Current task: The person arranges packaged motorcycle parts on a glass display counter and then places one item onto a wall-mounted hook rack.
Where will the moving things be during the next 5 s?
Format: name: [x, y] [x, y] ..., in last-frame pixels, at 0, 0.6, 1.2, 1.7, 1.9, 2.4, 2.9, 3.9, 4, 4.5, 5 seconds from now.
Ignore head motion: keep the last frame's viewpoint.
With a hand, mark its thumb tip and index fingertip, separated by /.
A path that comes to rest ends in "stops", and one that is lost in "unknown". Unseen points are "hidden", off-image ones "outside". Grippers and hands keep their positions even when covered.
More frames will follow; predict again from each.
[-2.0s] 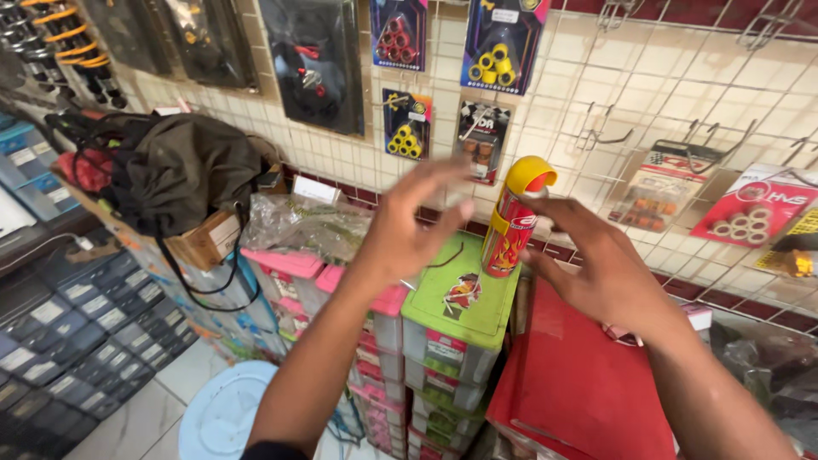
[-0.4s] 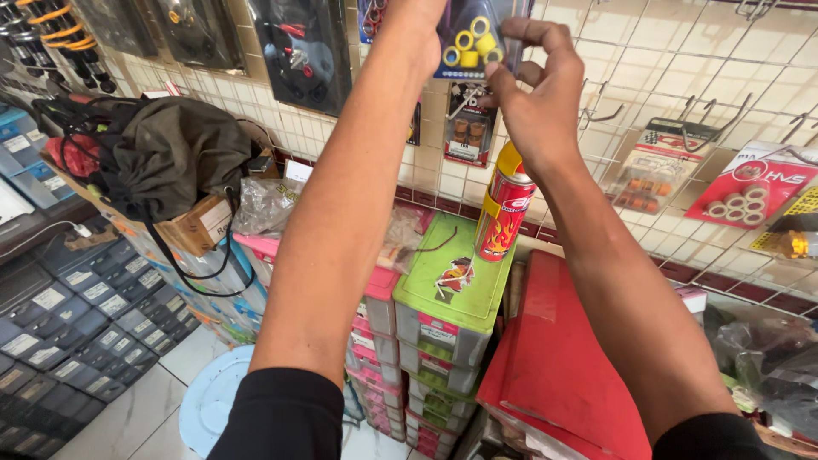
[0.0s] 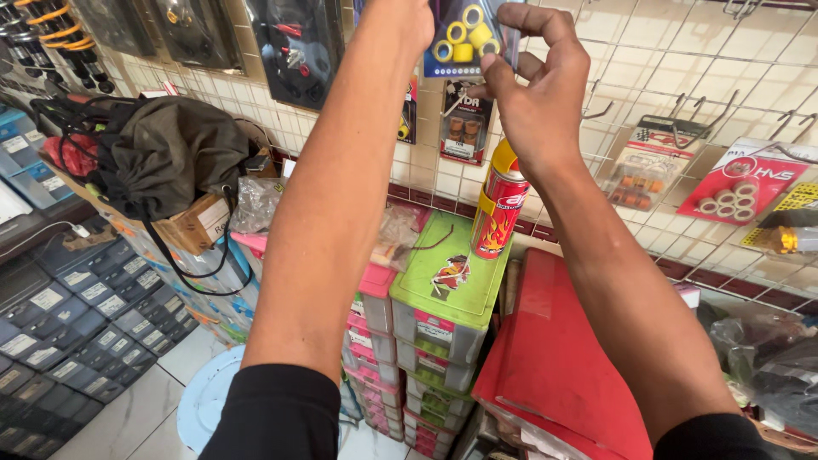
blister pack of yellow roller weights: [469, 26] [436, 63] [287, 238] [250, 404] outside outside outside hidden hidden hidden hidden
right hand: [488, 55]/[506, 18] [465, 101]/[476, 60] [341, 274]/[349, 240] [281, 422]/[294, 370] outside/[263, 450] outside outside unknown

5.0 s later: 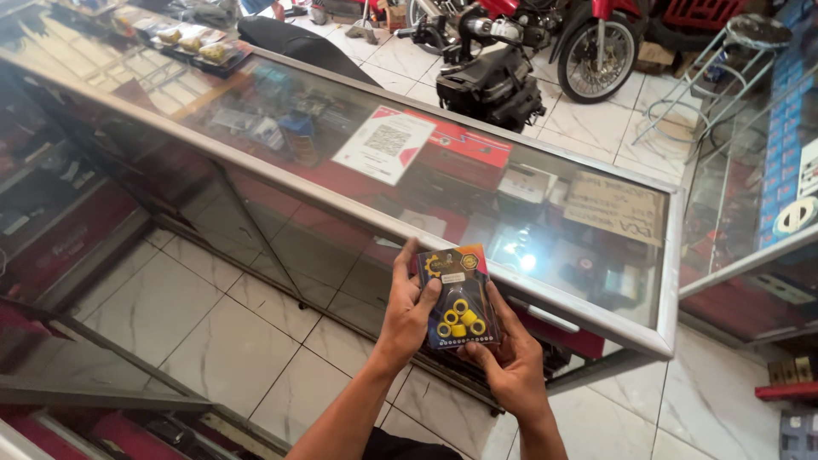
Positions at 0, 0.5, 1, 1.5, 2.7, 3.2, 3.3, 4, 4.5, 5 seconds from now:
blister pack of yellow roller weights: [455, 295] [364, 255] [263, 234] [177, 211] [172, 114] [164, 107] [161, 105] [80, 82] [74, 70] [123, 54]
left hand: [438, 277]/[425, 246] [350, 251]/[370, 246] [246, 246]/[252, 256] [167, 244]/[175, 253] [165, 146]/[173, 146] [145, 119]/[157, 117] [144, 117]/[157, 116] [70, 95]/[86, 100] [66, 84]/[82, 88] [112, 64]/[128, 70]
right hand: [470, 344]/[492, 285] [384, 298]/[410, 243] [293, 246]/[291, 234] [207, 219]/[203, 211] [197, 123]/[194, 121] [190, 120]/[186, 119] [187, 117]/[183, 117] [108, 95]/[107, 96] [99, 81]/[98, 81] [143, 68]/[144, 65]

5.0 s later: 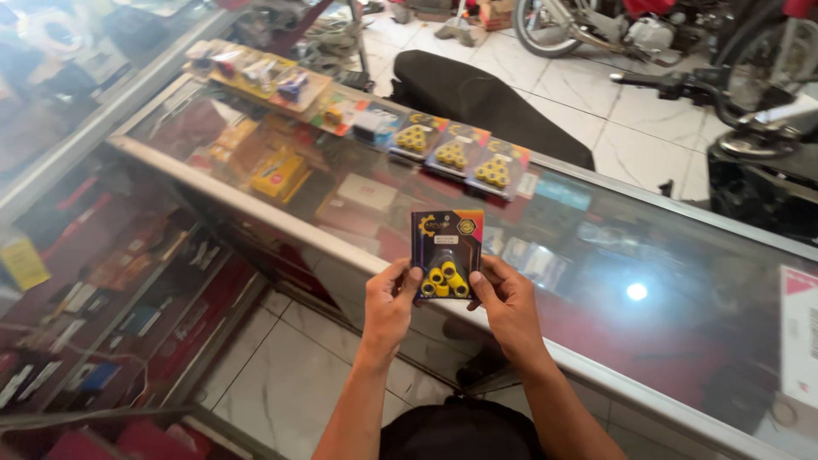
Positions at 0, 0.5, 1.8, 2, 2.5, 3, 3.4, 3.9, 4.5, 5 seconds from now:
blister pack of yellow roller weights: [446, 254] [514, 220] [532, 162] [529, 160] [525, 158] [525, 154] [522, 151] [534, 149] [550, 185] [545, 183]
left hand: [420, 266]/[429, 263] [486, 229]/[489, 227] [487, 169]/[494, 143] [487, 170]/[494, 146] [489, 169]/[496, 145] [490, 166]/[495, 142] [490, 166]/[493, 140] [517, 204]/[528, 169] [564, 170]/[560, 150] [561, 174]/[552, 160]
right hand: [473, 272]/[464, 260] [535, 254]/[553, 214] [540, 184]/[551, 164] [521, 189]/[535, 164] [521, 185]/[529, 163] [521, 182]/[527, 161] [519, 181]/[527, 158] [544, 219]/[557, 196] [542, 254]/[547, 227] [532, 231]/[545, 206]

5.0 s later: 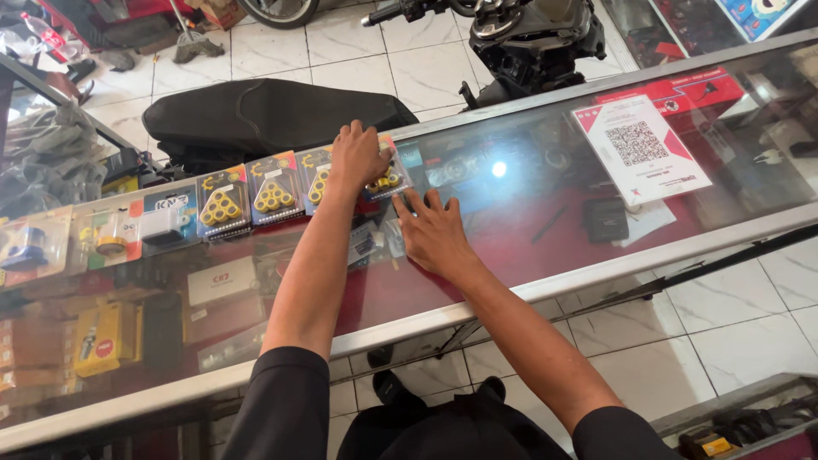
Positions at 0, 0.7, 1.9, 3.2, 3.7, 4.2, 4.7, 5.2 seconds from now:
blister pack of yellow roller weights: [382, 170] [389, 177] [494, 228] hidden hidden hidden hidden hidden
left hand: [389, 152]/[372, 143] [399, 155]/[380, 134] outside outside outside outside outside outside
right hand: [404, 226]/[398, 196] [400, 233]/[392, 202] outside outside outside outside outside outside

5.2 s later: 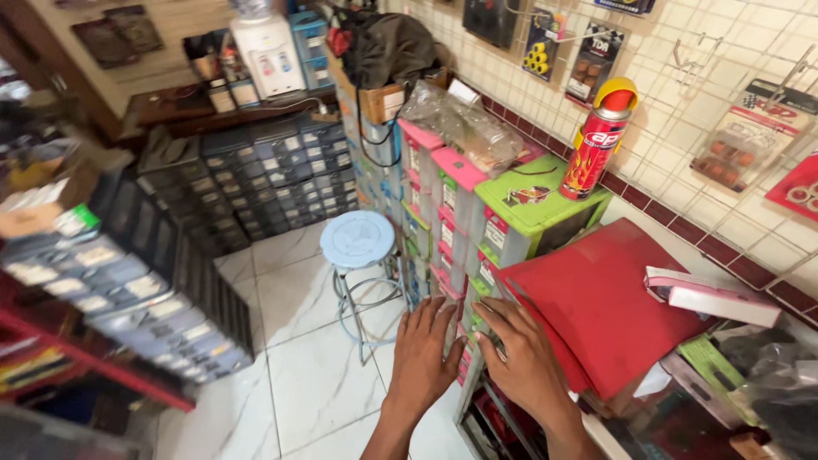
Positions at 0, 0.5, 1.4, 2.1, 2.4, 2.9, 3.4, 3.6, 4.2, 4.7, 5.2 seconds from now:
blister pack of yellow roller weights: [624, 4] [624, 4] [624, 4] outside outside outside outside [616, 14] [453, 89] [397, 143] [336, 184]
left hand: [461, 341]/[453, 306] [445, 261]/[440, 229] [563, 57]/[568, 51] outside outside outside outside outside [450, 55]/[450, 53] [381, 116]/[369, 106] [323, 184]/[327, 177]
right hand: [479, 334]/[477, 304] [484, 234]/[483, 204] [591, 70]/[607, 34] [655, 30]/outside outside outside outside [633, 16]/outside [449, 115]/[480, 77] [407, 161]/[419, 139] [357, 199]/[355, 183]

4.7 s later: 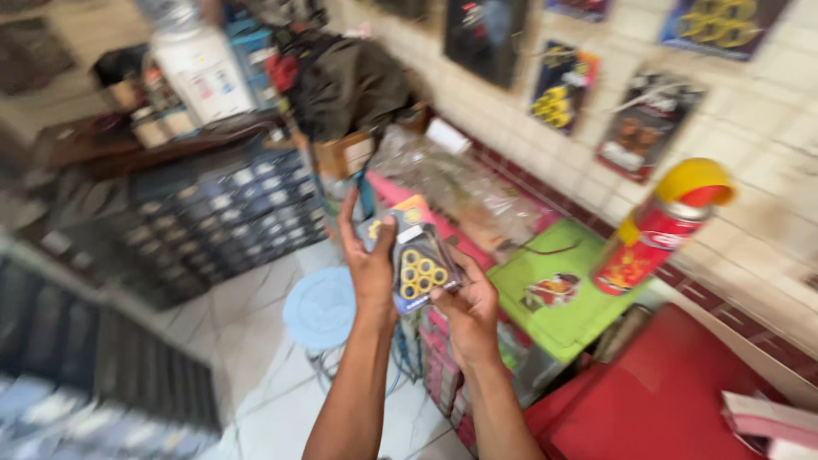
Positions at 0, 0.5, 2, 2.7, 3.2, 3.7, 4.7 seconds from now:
blister pack of yellow roller weights: [412, 256] [318, 314] hidden hidden hidden hidden hidden
left hand: [389, 219]/[368, 199] [303, 321]/[309, 302] unknown
right hand: [429, 290]/[443, 247] [354, 337]/[350, 305] outside unknown

